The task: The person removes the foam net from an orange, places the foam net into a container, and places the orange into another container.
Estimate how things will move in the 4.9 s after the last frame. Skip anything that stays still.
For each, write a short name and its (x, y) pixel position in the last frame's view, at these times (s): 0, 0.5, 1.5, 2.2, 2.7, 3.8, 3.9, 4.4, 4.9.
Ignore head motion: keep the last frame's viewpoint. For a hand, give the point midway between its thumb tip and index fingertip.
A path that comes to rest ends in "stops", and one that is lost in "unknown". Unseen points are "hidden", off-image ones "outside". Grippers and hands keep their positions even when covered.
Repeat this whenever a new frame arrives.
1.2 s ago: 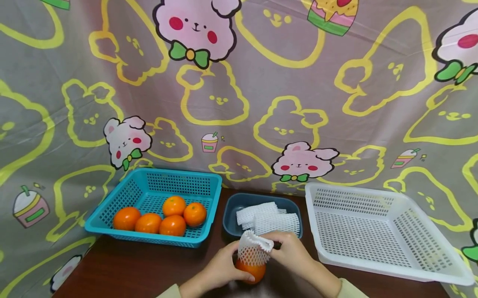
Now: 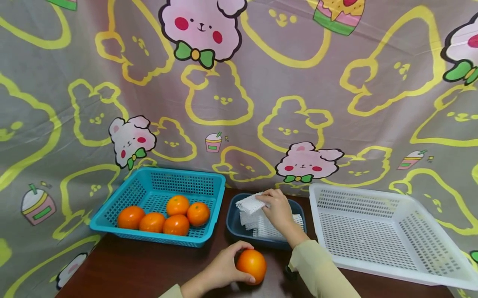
orange: (251, 267) (251, 266) (250, 268) (251, 267) (250, 260) (213, 217) (208, 214) (181, 204) (160, 190)
white foam net: (252, 203) (247, 207) (247, 215) (247, 214) (246, 212) (250, 207) stops
left hand: (255, 265) (254, 264) (255, 269) (257, 269) (256, 259) (215, 211) (211, 209) (182, 198) (155, 185)
right hand: (259, 201) (246, 212) (244, 219) (244, 218) (247, 211) (230, 212) (226, 213) (213, 220) (212, 220)

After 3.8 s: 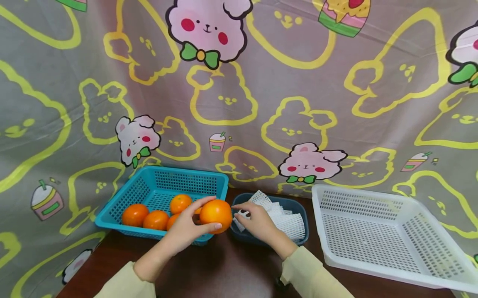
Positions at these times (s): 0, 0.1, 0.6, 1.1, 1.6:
orange: (216, 216) (211, 213) (185, 202) (164, 189) (161, 194)
left hand: (218, 210) (214, 208) (186, 197) (160, 184) (159, 186)
right hand: (233, 211) (229, 212) (216, 219) stops

